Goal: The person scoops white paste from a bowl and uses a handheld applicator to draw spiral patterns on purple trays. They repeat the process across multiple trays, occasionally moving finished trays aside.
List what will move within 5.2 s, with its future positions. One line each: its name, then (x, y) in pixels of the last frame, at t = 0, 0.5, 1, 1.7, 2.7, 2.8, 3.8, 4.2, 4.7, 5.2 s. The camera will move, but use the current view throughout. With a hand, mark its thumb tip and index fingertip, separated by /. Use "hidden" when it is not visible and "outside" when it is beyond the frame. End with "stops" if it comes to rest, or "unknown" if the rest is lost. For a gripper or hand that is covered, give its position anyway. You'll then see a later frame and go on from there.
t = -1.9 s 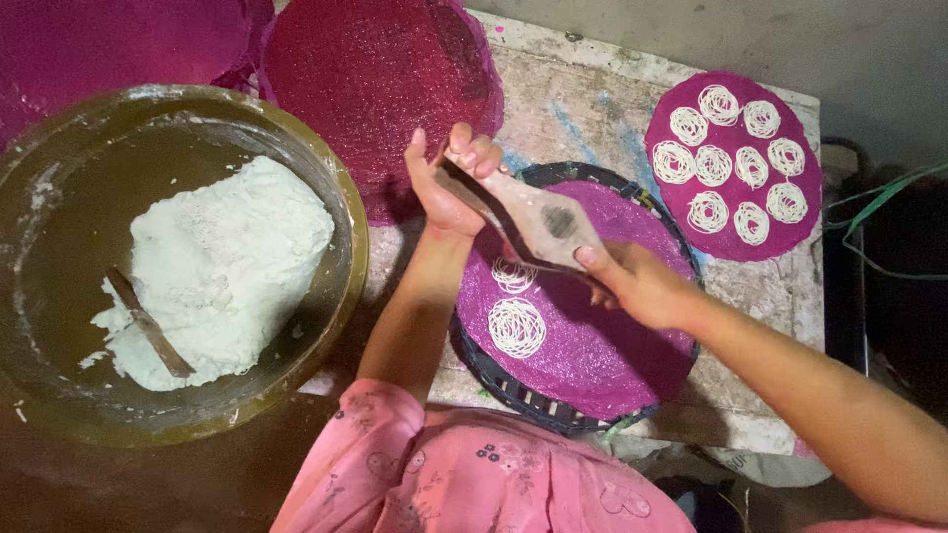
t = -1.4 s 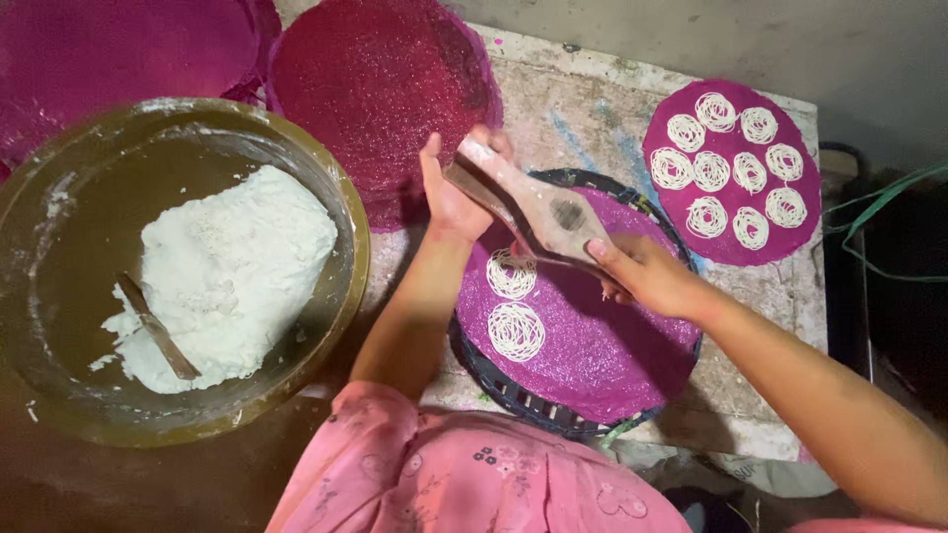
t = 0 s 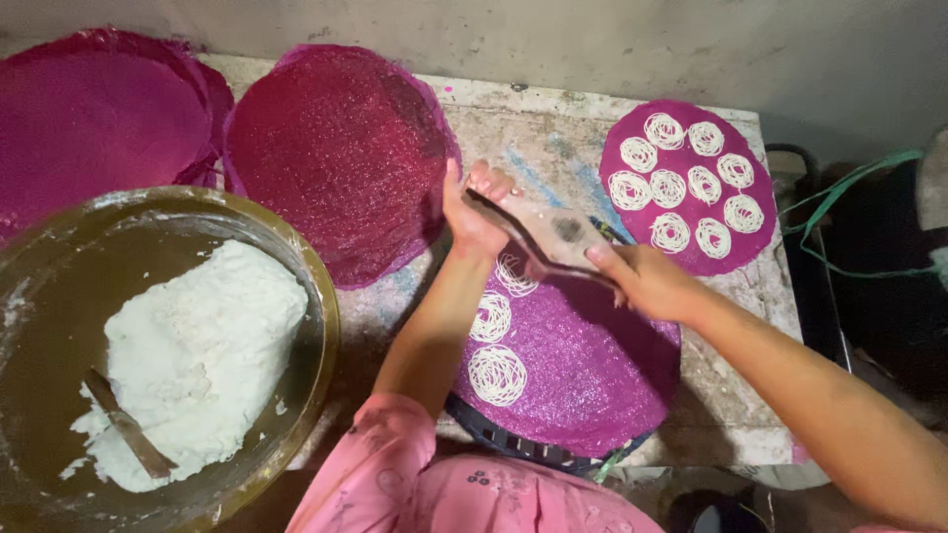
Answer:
wooden dough press: (548, 237) (555, 226) (562, 210) (554, 288) (570, 294) (572, 294) (414, 506) outside (149, 436) (37, 362)
flat wooden spatula: (127, 423) (127, 423) (127, 423) (127, 423) (127, 423) (127, 423) (127, 423) (127, 423) (113, 390) (95, 349)
left hand: (442, 139)/(471, 170) (451, 134)/(479, 163) (514, 192)/(546, 215) (447, 202)/(479, 236) (486, 225)/(533, 238) (520, 260)/(529, 262) (467, 531)/(478, 522) outside (126, 501)/(189, 478) (81, 400)/(54, 376)
right hand: (586, 246)/(599, 283) (593, 237)/(602, 267) (592, 231)/(601, 262) (596, 310)/(599, 326) (620, 315)/(628, 340) (625, 320)/(630, 342) (512, 529)/(514, 427) outside (216, 324)/(173, 322) (186, 429)/(208, 407)

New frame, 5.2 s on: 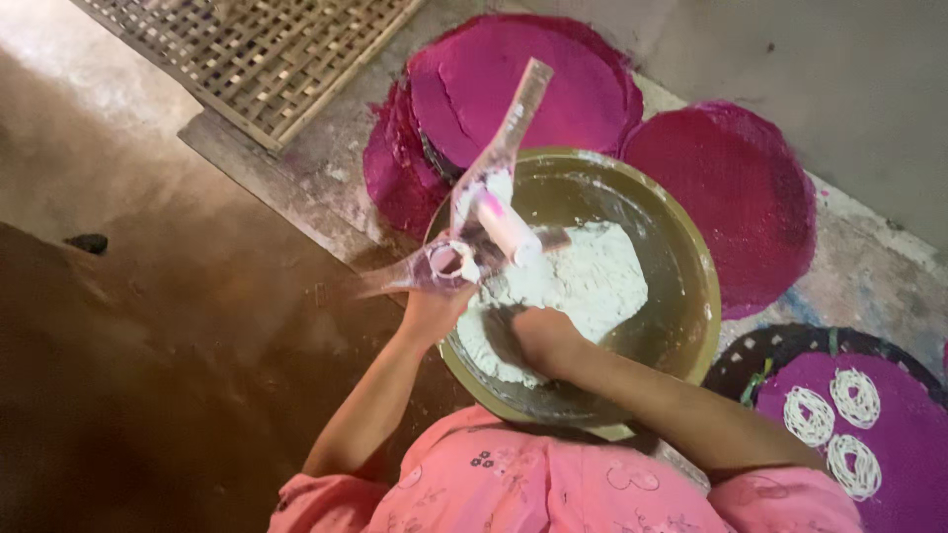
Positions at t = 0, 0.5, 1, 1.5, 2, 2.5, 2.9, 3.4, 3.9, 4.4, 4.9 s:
wooden dough press: (474, 237) (475, 249) (477, 226) (461, 182) (488, 195) (495, 218) (479, 203) (477, 190) (425, 196) (451, 215) (512, 250)
flat wooden spatula: (574, 260) (621, 225) (584, 209) (600, 279) (552, 269) (560, 267) (517, 244) (532, 270) (530, 290) (523, 331) (586, 277)
left hand: (481, 280)/(474, 253) (462, 307)/(468, 285) (478, 281)/(486, 272) (489, 223)/(455, 179) (490, 231)/(471, 172) (494, 236)/(471, 177) (497, 242)/(479, 192) (483, 230)/(478, 183) (458, 223)/(421, 183) (473, 231)/(444, 198) (513, 270)/(512, 235)
right hand: (501, 341)/(515, 334) (681, 256)/(660, 214) (631, 246)/(615, 203) (625, 297)/(607, 276) (594, 294)/(574, 263) (649, 309)/(593, 268) (585, 310)/(556, 267) (580, 302)/(559, 271) (574, 303)/(557, 289) (559, 362)/(523, 341) (632, 294)/(630, 302)

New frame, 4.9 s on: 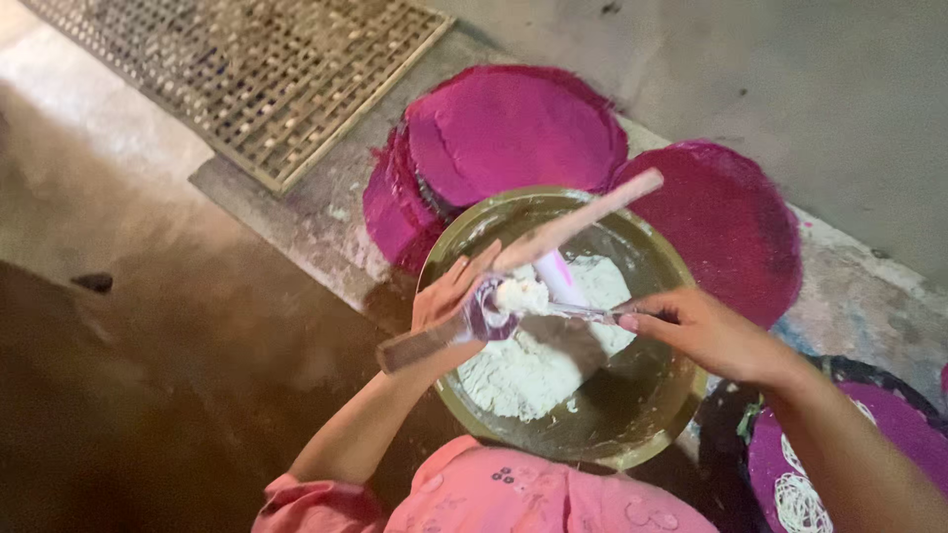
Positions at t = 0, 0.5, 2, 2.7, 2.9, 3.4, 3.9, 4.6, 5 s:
wooden dough press: (504, 284) (492, 280) (474, 247) outside outside outside outside (870, 519) (874, 510)
flat wooden spatula: (578, 309) (552, 299) (556, 309) (499, 356) stops
black basket tray with purple mat: (837, 459) (837, 459) (837, 459) (837, 459) (837, 459) (847, 500) (875, 509) stops
left hand: (505, 304)/(503, 270) (499, 306)/(500, 258) (485, 301)/(493, 286) outside outside (730, 478)/(715, 414) (866, 391)/(909, 393) (784, 359)/(810, 393) (791, 350)/(822, 386)
right hand: (622, 325)/(620, 334) (649, 336)/(621, 314) (570, 322)/(568, 261) outside outside outside outside outside outside

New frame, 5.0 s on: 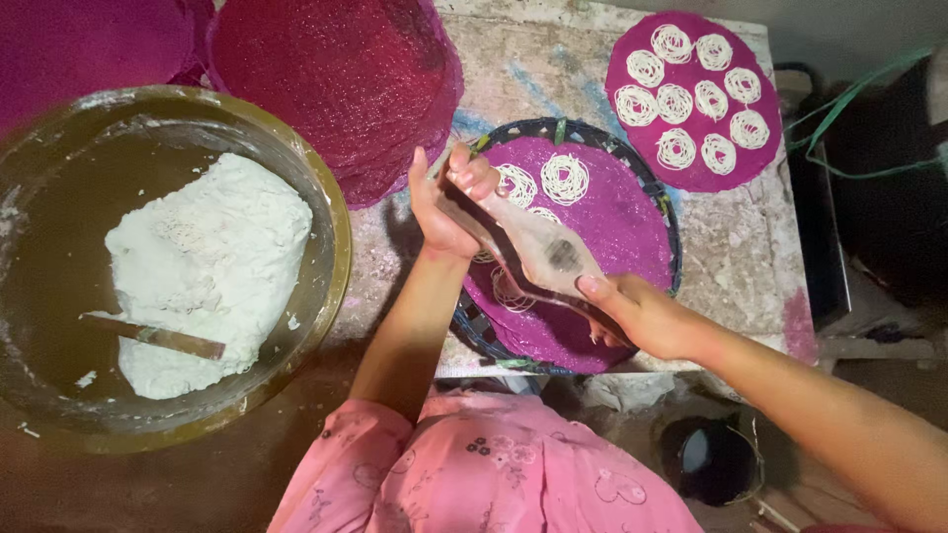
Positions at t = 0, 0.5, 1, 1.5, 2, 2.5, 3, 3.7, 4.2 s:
wooden dough press: (536, 255) (558, 239) (585, 237) (611, 292) (605, 295) (627, 293) (667, 272) (609, 238) (611, 235)
left hand: (417, 152)/(454, 171) (478, 166)/(520, 185) (487, 267)/(484, 226) (504, 182)/(532, 216) (504, 177)/(533, 214) (561, 206)/(601, 230) (541, 297)/(559, 255) (509, 129)/(537, 167) (512, 130)/(540, 167)
right hand: (592, 277)/(603, 334) (605, 263)/(615, 309) (622, 266)/(611, 307) (655, 321)/(656, 370) (652, 324)/(655, 373) (676, 327)/(676, 366) (701, 316)/(684, 342) (650, 262)/(644, 291) (653, 254)/(653, 292)

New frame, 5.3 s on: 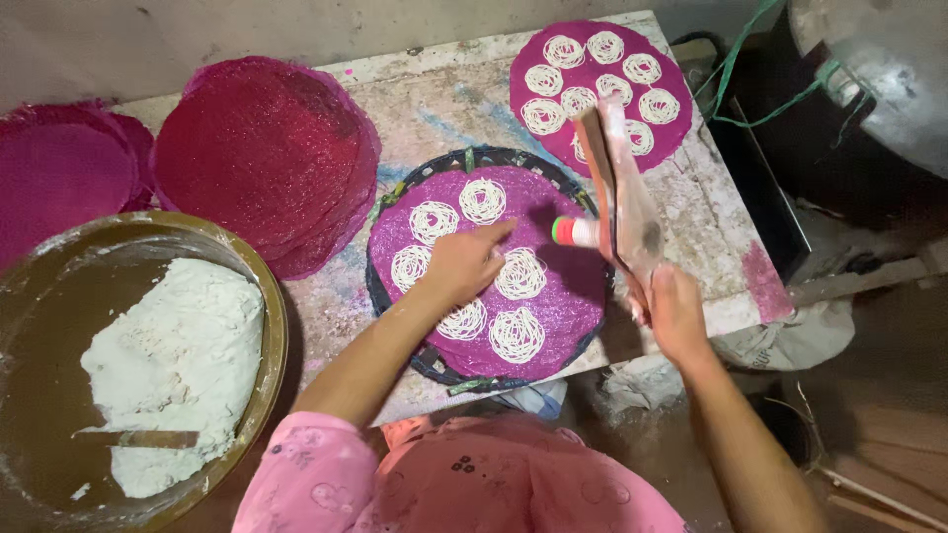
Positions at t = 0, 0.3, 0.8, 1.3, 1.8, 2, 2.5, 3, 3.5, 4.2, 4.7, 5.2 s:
wooden dough press: (622, 225) (469, 327) (337, 479) (150, 436) (108, 399) (94, 407) (107, 391) (106, 381) (4, 426) outside outside (38, 420)
flat wooden spatula: (139, 438) (139, 438) (139, 438) (139, 438) (139, 438) (139, 438) (139, 438) (139, 438) (139, 438) (158, 389) (254, 414) (95, 379)
left hand: (509, 255)/(524, 212) (510, 364)/(515, 362) (305, 471)/(324, 450) (134, 521)/(184, 498) (158, 456)/(147, 440) (138, 464)/(125, 443) (149, 449)/(141, 434) (152, 434)/(147, 420) (51, 430)/outside (30, 446)/outside (36, 440)/outside (82, 436)/(11, 409)
right hand: (658, 264)/(631, 289) (552, 371)/(582, 318) (364, 500)/(386, 462) (234, 343)/(202, 337) (139, 423)/(45, 456) (114, 445)/outside (78, 443)/outside (44, 444)/outside (43, 417)/outside (201, 383)/(190, 372) (275, 400)/(264, 399) (126, 362)/(137, 342)

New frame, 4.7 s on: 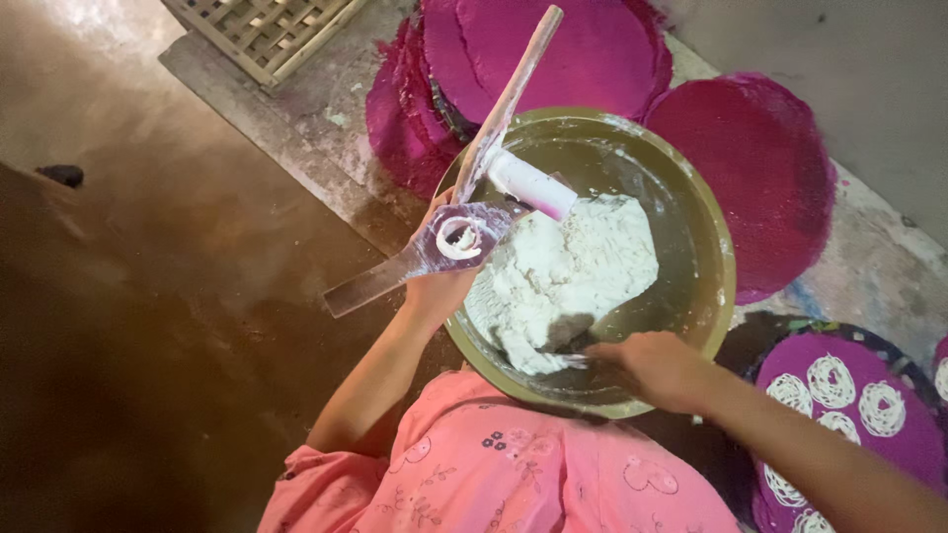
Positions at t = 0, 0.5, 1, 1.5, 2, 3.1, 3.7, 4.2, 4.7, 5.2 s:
wooden dough press: (471, 212) (540, 249) (497, 191) (511, 165) (544, 229) (529, 214) (423, 108) (708, 330) (873, 487) outside
flat wooden spatula: (570, 357) (605, 268) (557, 207) (565, 228) (564, 250) (563, 253) (510, 261) (516, 281) (522, 301) (522, 301)
black basket tray with purple mat: (844, 429) (844, 429) (844, 429) (844, 429) (844, 429) (844, 429) (844, 429) (844, 429) (844, 429) (823, 456)
left hand: (490, 241)/(465, 192) (541, 285)/(544, 229) (510, 228)/(489, 175) (519, 202)/(510, 150) (558, 262)/(563, 217) (517, 246)/(531, 199) (448, 148)/(439, 113) (636, 367)/(652, 298) (835, 526)/(877, 452) (719, 451)/(691, 370)
right hand: (606, 372)/(583, 353) (648, 287)/(642, 270) (626, 279)/(609, 228) (585, 263)/(581, 223) (592, 281)/(583, 263) (614, 285)/(604, 268) (554, 296)/(529, 262) (898, 299)/(835, 188) outside outside

